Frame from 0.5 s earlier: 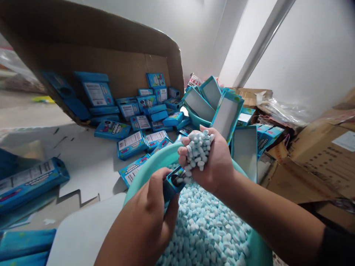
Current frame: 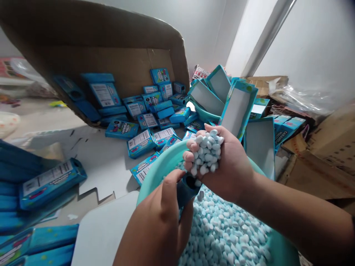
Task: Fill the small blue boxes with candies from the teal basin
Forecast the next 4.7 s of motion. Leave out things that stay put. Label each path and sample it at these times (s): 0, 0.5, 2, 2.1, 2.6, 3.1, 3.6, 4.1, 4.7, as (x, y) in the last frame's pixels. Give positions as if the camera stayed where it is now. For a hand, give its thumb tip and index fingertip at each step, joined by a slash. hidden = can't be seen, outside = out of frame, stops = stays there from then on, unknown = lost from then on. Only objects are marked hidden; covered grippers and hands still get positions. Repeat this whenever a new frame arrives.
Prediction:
handful of pale blue candies: (204, 153) (207, 155) (205, 154) (206, 154) (204, 155) (203, 158) (199, 168) (195, 157) (196, 156)
right hand: (203, 125)/(205, 138) (206, 123)/(208, 139) (210, 119)/(207, 144) (210, 120)/(207, 144) (210, 119)/(205, 142) (210, 117)/(204, 143) (213, 114)/(204, 142) (214, 109)/(204, 142) (213, 113)/(201, 145)

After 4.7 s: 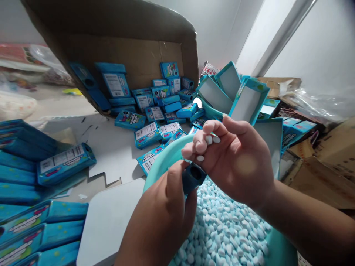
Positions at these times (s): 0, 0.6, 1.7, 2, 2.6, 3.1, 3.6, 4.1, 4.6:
small blue candy box: (192, 178) (192, 178) (192, 176) (180, 165) (173, 163) (174, 162) stops
handful of pale blue candies: hidden hidden hidden hidden hidden hidden (191, 202) (191, 187) (223, 158)
left hand: (191, 185)/(189, 163) (190, 185)/(189, 165) (189, 184)/(187, 166) (187, 178)/(166, 155) (182, 171)/(160, 151) (182, 171)/(165, 154) stops
right hand: (229, 105)/(215, 133) (239, 103)/(213, 129) (256, 99)/(224, 157) (228, 107)/(200, 131) (194, 209)/(189, 178) (191, 262)/(185, 197) (188, 245)/(177, 218) (181, 220)/(175, 200) (207, 185)/(205, 166)

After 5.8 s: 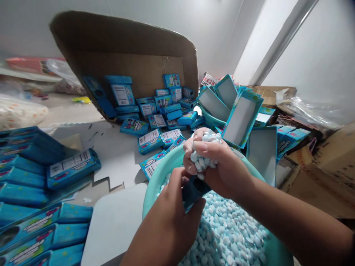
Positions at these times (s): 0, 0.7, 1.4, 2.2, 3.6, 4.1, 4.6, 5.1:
small blue candy box: (194, 191) (191, 192) (194, 188) (194, 188) (177, 172) (177, 168) (173, 171) (91, 216)
handful of pale blue candies: (206, 154) (204, 163) (209, 153) hidden hidden hidden hidden hidden
left hand: (197, 196)/(193, 175) (199, 195)/(194, 174) (198, 193)/(194, 168) (197, 193)/(193, 163) (185, 177)/(169, 159) (182, 177)/(169, 160) (184, 175)/(166, 156) (85, 218)/(49, 196)
right hand: (194, 143)/(198, 143) (201, 141)/(203, 140) (213, 127)/(216, 151) (220, 125)/(207, 146) (195, 170)/(187, 160) (194, 159)/(189, 158) (191, 165)/(184, 163) (172, 178)/(164, 144)

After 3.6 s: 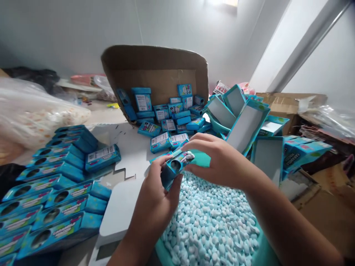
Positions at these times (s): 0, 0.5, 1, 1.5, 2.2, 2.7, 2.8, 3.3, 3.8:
small blue candy box: (175, 168) (175, 165) (172, 167) (109, 189) (124, 199) (116, 211) stops
left hand: (180, 173)/(170, 157) (178, 173)/(169, 158) (180, 171)/(167, 154) (106, 190)/(88, 170) (115, 199)/(120, 167) (105, 198)/(112, 186) (101, 198)/(110, 188) (97, 198)/(103, 184) (100, 190)/(101, 177)
right hand: (188, 168)/(182, 158) (190, 159)/(186, 158) (187, 164)/(182, 161) (169, 172)/(166, 143) (169, 187)/(164, 173) (181, 212)/(175, 194) (185, 216)/(177, 197) (188, 202)/(182, 205) (187, 216)/(183, 209)

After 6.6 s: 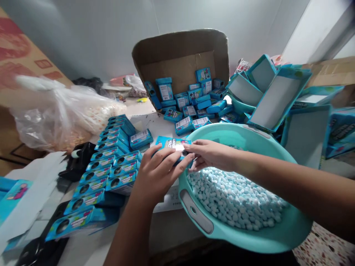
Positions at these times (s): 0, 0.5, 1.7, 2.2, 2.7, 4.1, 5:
small blue candy box: (173, 149) (175, 142) (180, 146) (168, 153) (163, 159) (165, 153) (168, 148)
left hand: (180, 164)/(194, 158) (160, 156)/(167, 140) (176, 158)/(171, 146) (168, 162)/(163, 151) (157, 149)/(139, 132) (165, 159)/(162, 150) (171, 162)/(186, 153)
right hand: (181, 143)/(186, 152) (183, 139)/(188, 137) (187, 132)/(184, 130) (189, 153)/(186, 150) (202, 181)/(195, 171) (197, 165)/(195, 162) (187, 134)/(185, 153)

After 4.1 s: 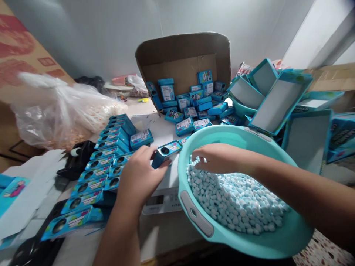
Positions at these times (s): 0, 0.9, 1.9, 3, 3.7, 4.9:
small blue candy box: (166, 154) (170, 149) (184, 145) (186, 148) (197, 132) (207, 117)
left hand: (166, 159)/(163, 150) (172, 163)/(187, 154) (180, 161)/(164, 138) (172, 157)/(154, 132) (176, 159)/(164, 134) (166, 161)/(167, 136)
right hand: (197, 166)/(195, 164) (189, 135)/(186, 154) (191, 138)/(191, 123) (191, 130)/(193, 132) (199, 130)/(195, 133) (208, 117)/(201, 122)

